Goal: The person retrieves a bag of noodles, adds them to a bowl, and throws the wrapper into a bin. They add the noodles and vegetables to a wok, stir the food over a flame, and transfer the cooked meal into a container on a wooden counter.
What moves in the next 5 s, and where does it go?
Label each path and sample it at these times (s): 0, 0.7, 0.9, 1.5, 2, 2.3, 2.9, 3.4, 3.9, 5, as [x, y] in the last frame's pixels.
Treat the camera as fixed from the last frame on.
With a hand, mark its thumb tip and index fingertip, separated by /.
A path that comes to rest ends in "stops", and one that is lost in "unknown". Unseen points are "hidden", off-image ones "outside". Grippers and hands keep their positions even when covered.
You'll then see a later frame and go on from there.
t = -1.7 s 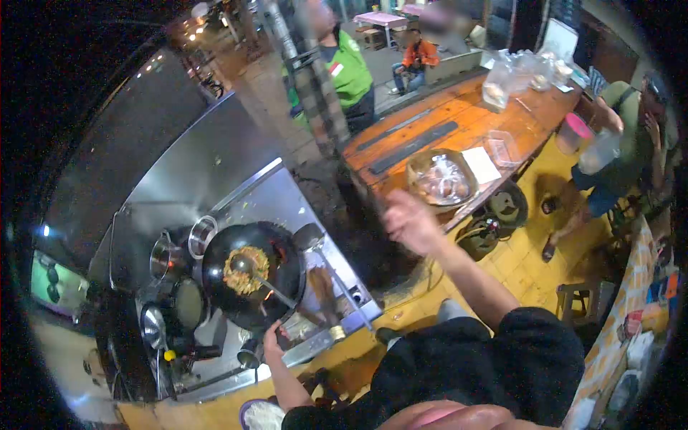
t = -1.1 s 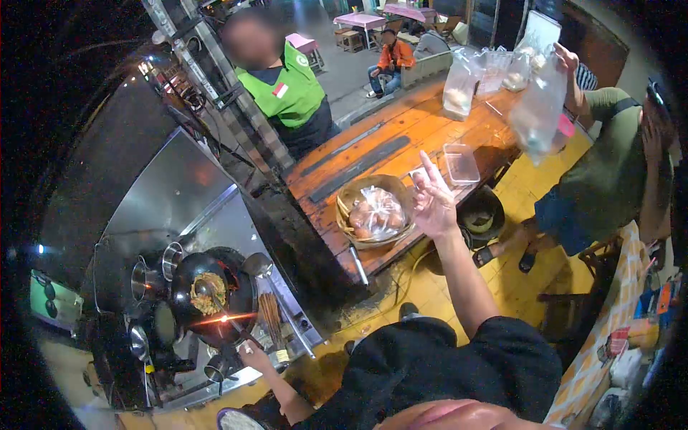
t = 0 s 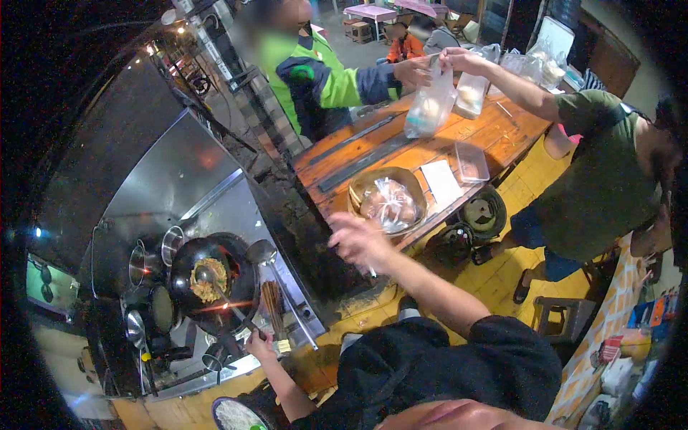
black wok with handle: [213, 282] [207, 288] [205, 290] [196, 299] [267, 284] [401, 261] [490, 219] [474, 174] [470, 147] [461, 126]
long-handled steel ladle: [228, 302] [224, 302] [225, 300] [230, 306] [325, 294] [432, 268] [506, 244] [495, 208] [485, 173] [485, 161]
left hand: [252, 326]/[254, 327] [236, 335]/[243, 335] [229, 330]/[235, 332] [241, 357]/[242, 360] [313, 385]/[310, 387] [416, 376]/[411, 375] [465, 330]/[460, 327] [475, 285]/[470, 282] [502, 241]/[499, 241] [499, 213]/[495, 214]
right hand: [343, 238]/[335, 219] [234, 331]/[237, 338] [236, 324]/[237, 331] [272, 341]/[264, 325] [402, 341]/[389, 326] [494, 329]/[494, 313] [535, 309]/[541, 293] [535, 259]/[538, 242] [540, 208]/[538, 190] [539, 186]/[534, 174]

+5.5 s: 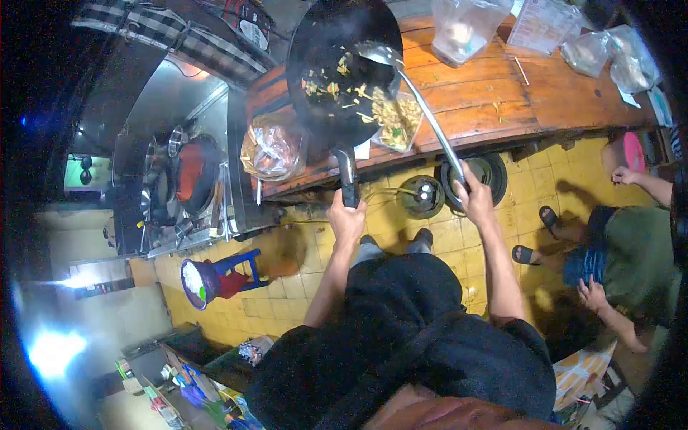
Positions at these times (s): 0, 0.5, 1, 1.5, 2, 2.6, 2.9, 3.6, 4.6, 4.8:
black wok with handle: [344, 70] [348, 70] [354, 72] [354, 76] [301, 87] [186, 186] [186, 187] [184, 181] [196, 169] [196, 169]
long-handled steel ladle: [423, 109] [409, 108] [404, 119] [411, 125] [416, 170] [155, 222] [133, 223] [136, 216] [129, 228] [142, 226]
left hand: [361, 197]/[352, 194] [359, 197]/[350, 195] [357, 202]/[346, 198] [352, 205]/[342, 201] [305, 216]/[299, 214] [199, 263]/[198, 261] [192, 246]/[192, 246] [175, 223]/[178, 225] [195, 253]/[203, 250] [196, 262]/[201, 261]
right hand: [460, 183]/[465, 162] [441, 189]/[447, 166] [454, 195]/[456, 170] [454, 202]/[459, 177] [445, 248]/[457, 229] [220, 246]/[217, 227] [171, 230]/[169, 216] [156, 214]/[159, 213] [159, 233]/[160, 231] [171, 229]/[170, 232]

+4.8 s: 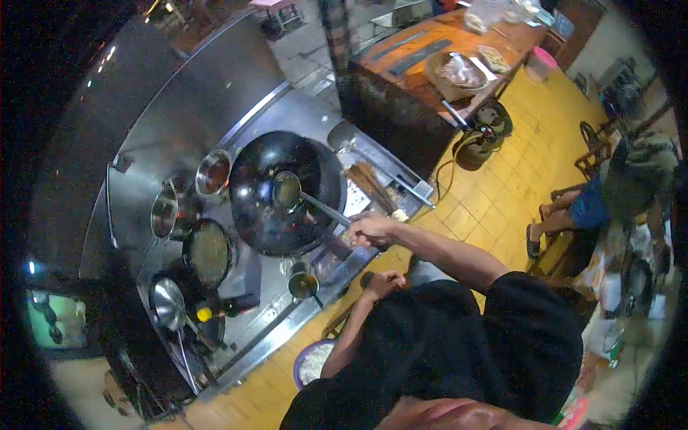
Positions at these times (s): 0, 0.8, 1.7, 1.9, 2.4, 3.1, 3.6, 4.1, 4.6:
long-handled steel ladle: [320, 207] [387, 172] stops
left hand: [403, 276]/[402, 276] [566, 274]/[567, 276] [555, 116]/[558, 119] [549, 91]/[553, 95] [530, 65]/[533, 68] [528, 61]/[532, 64] [529, 61]/[532, 64] [534, 69]/[536, 71] [545, 77]/[546, 80]
right hand: [348, 229]/[352, 233] [543, 222]/[540, 222] [520, 55]/[522, 52] [480, 10]/[497, 16] [498, 23]/[496, 24] [497, 36]/[493, 36] [486, 17]/[480, 22] [489, 19]/[483, 22] [487, 42]/[481, 41]

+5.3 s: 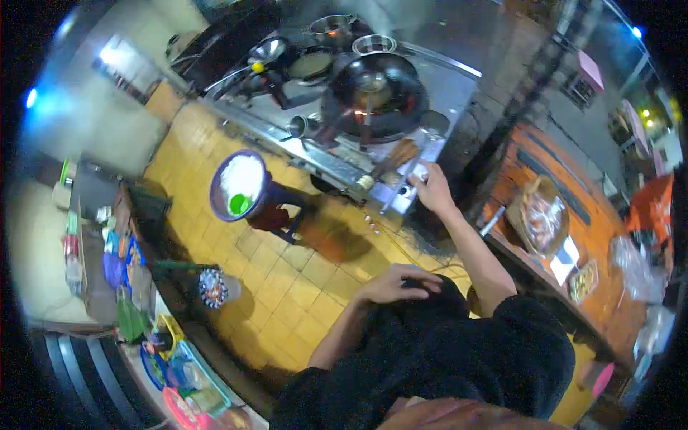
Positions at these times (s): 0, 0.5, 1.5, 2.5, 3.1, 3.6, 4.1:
long-handled steel ladle: [362, 113] [352, 86] [318, 65] [297, 80] stops
bamboo wok brush: [392, 161] [392, 161] [392, 161] [392, 161] [385, 91] [385, 83] [384, 84]
left hand: [426, 297]/[439, 285] [316, 178]/[319, 176] [329, 140]/[330, 144] [332, 133]/[334, 139] [340, 130]/[340, 132] [338, 129]/[335, 134] [336, 128]/[333, 131]
right hand: [409, 174]/[418, 161] [363, 112]/[355, 109] [326, 88]/[326, 89] [335, 103]/[342, 99] [366, 113]/[381, 106] [378, 97]/[381, 98] [374, 92]/[379, 94]

